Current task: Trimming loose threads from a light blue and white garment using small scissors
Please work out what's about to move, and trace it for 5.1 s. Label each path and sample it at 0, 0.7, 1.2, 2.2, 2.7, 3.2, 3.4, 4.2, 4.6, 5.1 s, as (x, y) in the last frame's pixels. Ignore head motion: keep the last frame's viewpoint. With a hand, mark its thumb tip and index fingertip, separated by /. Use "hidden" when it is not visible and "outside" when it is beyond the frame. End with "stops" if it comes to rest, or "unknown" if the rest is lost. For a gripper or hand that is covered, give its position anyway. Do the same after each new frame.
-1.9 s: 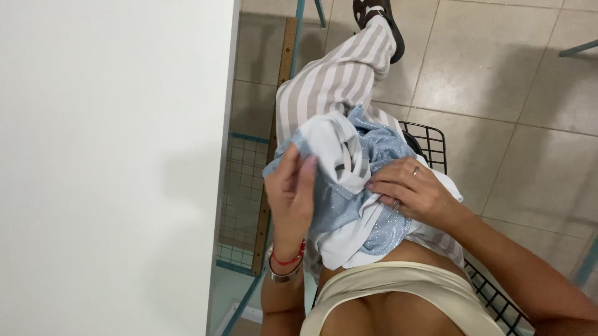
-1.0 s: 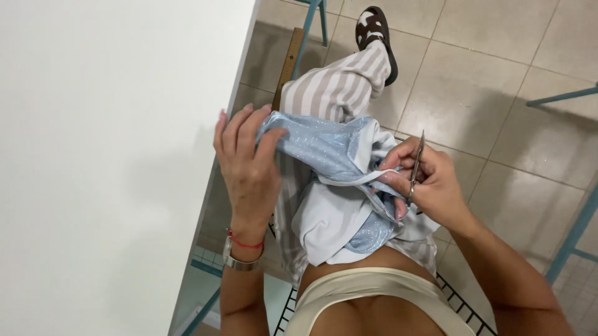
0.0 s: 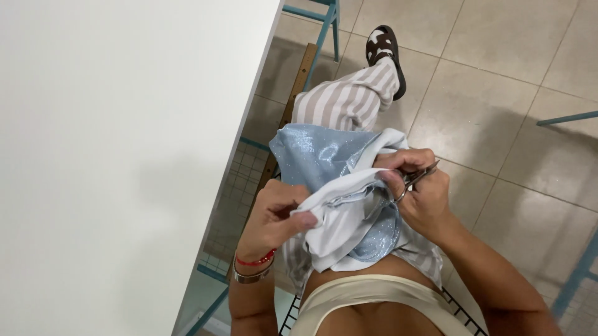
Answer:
light blue and white garment: (348, 189) (343, 184) (351, 178) (353, 176) (351, 172) (346, 172) (339, 173) (335, 178) (336, 175) (340, 175)
small metal scissors: (415, 178) (392, 152) (394, 138) (439, 164) (386, 189) (442, 156) (406, 187) (378, 196) (380, 193) (379, 185)
left hand: (322, 212)/(311, 221) (320, 185)/(308, 163) (345, 178)/(345, 176) (340, 175)/(348, 178) (334, 173)/(345, 185) (329, 182)/(337, 186) (327, 196)/(329, 186) (315, 212)/(317, 213) (321, 191)/(328, 186) (342, 187)/(342, 177)
right hand: (378, 170)/(389, 162) (362, 157)/(367, 145) (364, 147)/(369, 133) (422, 133)/(430, 142) (355, 175)/(356, 177) (398, 175)/(419, 120) (370, 207)/(371, 170) (358, 184)/(359, 186) (352, 182)/(353, 181) (349, 179)/(352, 176)

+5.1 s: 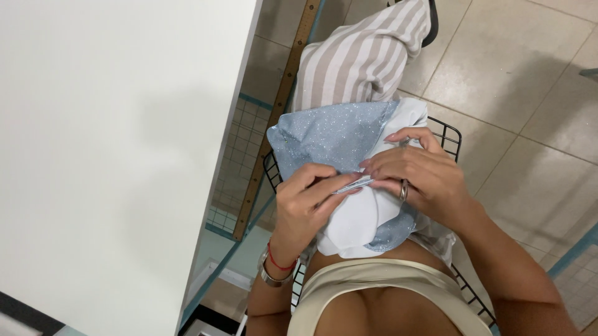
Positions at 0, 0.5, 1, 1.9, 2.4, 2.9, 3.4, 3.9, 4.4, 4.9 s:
light blue and white garment: (355, 172) (358, 169) (367, 165) (366, 163) (368, 163) stops
small metal scissors: (404, 189) (407, 167) (378, 218) (372, 200) (374, 200) (373, 199) (378, 194) (372, 199) stops
left hand: (357, 186)/(357, 175) (360, 189)/(358, 175) (343, 174)/(353, 172) (343, 174)/(351, 178) (338, 172)/(349, 179) stops
right hand: (366, 178)/(370, 176) (370, 164)/(374, 157) (368, 261)/(355, 201) (362, 236)/(353, 189) (360, 237)/(354, 191) (359, 235)/(353, 191) (362, 229)/(360, 185) (358, 234)/(355, 193) (359, 228)/(355, 190) (360, 228)/(355, 190)

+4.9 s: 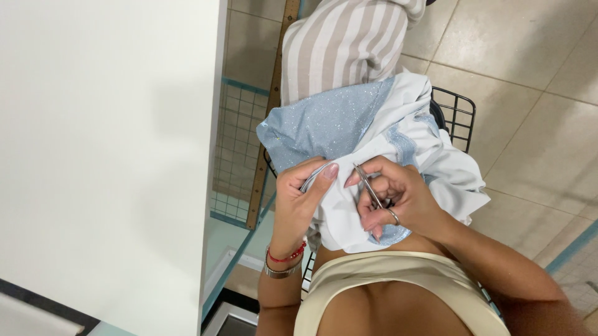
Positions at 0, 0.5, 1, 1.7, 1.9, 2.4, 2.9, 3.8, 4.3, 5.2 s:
small metal scissors: (373, 191) (374, 192) (375, 196) (377, 191) (379, 189) (378, 192) (379, 193) (382, 195) (409, 182) (393, 180)
left hand: (334, 167)/(344, 180) (352, 166)/(352, 172) (349, 166)/(348, 177) (352, 167)/(353, 171) (352, 166)/(352, 171) (352, 166)/(353, 171) (353, 166)/(355, 172) (362, 171)/(362, 173) (363, 174)/(364, 177) (372, 182)/(375, 183)
right hand: (360, 227)/(353, 186) (359, 231)/(356, 186) (364, 236)/(355, 189) (365, 229)/(355, 183) (371, 227)/(359, 182) (372, 230)/(357, 185) (366, 233)/(358, 186) (359, 231)/(360, 198) (370, 173)/(377, 154) (373, 183)/(401, 178)

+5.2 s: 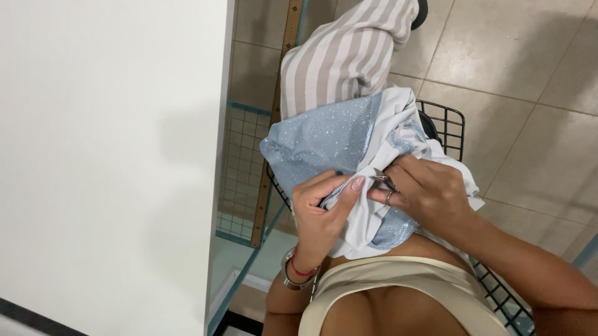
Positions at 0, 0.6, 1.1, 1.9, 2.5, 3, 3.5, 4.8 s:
light blue and white garment: (363, 166) (362, 166) (364, 165) (359, 175) (365, 187) (336, 209) (338, 199) (345, 186)
small metal scissors: (386, 184) (391, 182) (382, 182) (407, 147) (430, 115) (349, 129) (384, 136) (357, 89)
left hand: (363, 182)/(367, 184) (361, 180)/(366, 180) (364, 178)/(367, 178) (352, 249)/(358, 245) (353, 235)/(349, 215) (263, 177)/(276, 180) (281, 166)/(296, 162) (311, 160)/(308, 136)
right hand: (367, 187)/(393, 182) (371, 185)/(397, 183) (369, 185)/(392, 184) (399, 193)/(392, 196) (396, 122)/(412, 110) (313, 158)/(312, 107) (360, 152)/(355, 126) (338, 126)/(337, 108)

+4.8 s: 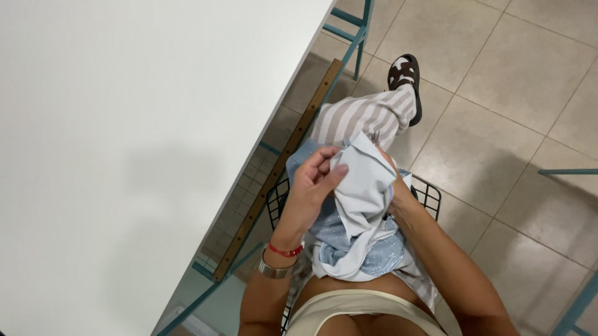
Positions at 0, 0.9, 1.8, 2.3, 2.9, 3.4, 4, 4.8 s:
light blue and white garment: (355, 207) (363, 221) (370, 219) (379, 208) (376, 203) (393, 209) (389, 222) (383, 204)
small metal scissors: (377, 142) (364, 162) (395, 168) (460, 217) (501, 201) (508, 191) (500, 187) (490, 194)
left hand: (347, 168)/(345, 154) (353, 196)/(348, 202) (377, 210)/(377, 214) (398, 203)/(381, 200) (405, 229)/(410, 219) (409, 206)/(404, 206) (416, 202)/(425, 185) (424, 168)/(423, 163)
right hand: (358, 164)/(357, 153) (341, 173)/(341, 162) (371, 174)/(374, 161) (415, 198)/(428, 195) (462, 203)/(471, 190) (484, 208)/(491, 201) (491, 192)/(496, 180) (481, 181)/(476, 174)

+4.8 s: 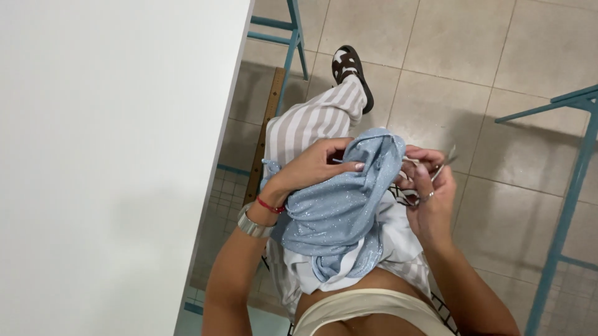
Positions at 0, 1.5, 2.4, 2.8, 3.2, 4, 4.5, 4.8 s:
light blue and white garment: (341, 210) (348, 216) (345, 193) (336, 200) (330, 189) (325, 193) (310, 204) (310, 204)
small metal scissors: (435, 175) (420, 190) (440, 148) (400, 133) (421, 130) (425, 124) (350, 198) (349, 197)
left hand: (367, 167)/(366, 162) (358, 177)/(345, 156) (370, 269)/(346, 243) (357, 256)/(359, 242) (344, 243)/(327, 222) (316, 182)/(315, 168) (284, 229)/(266, 175) (273, 245)/(258, 200)
right hand: (424, 165)/(419, 158) (376, 193)/(389, 158) (408, 167)/(415, 84) (367, 149)/(364, 75) (381, 154)/(384, 68) (395, 137)/(388, 84) (326, 204)/(323, 181) (328, 195)/(325, 189)

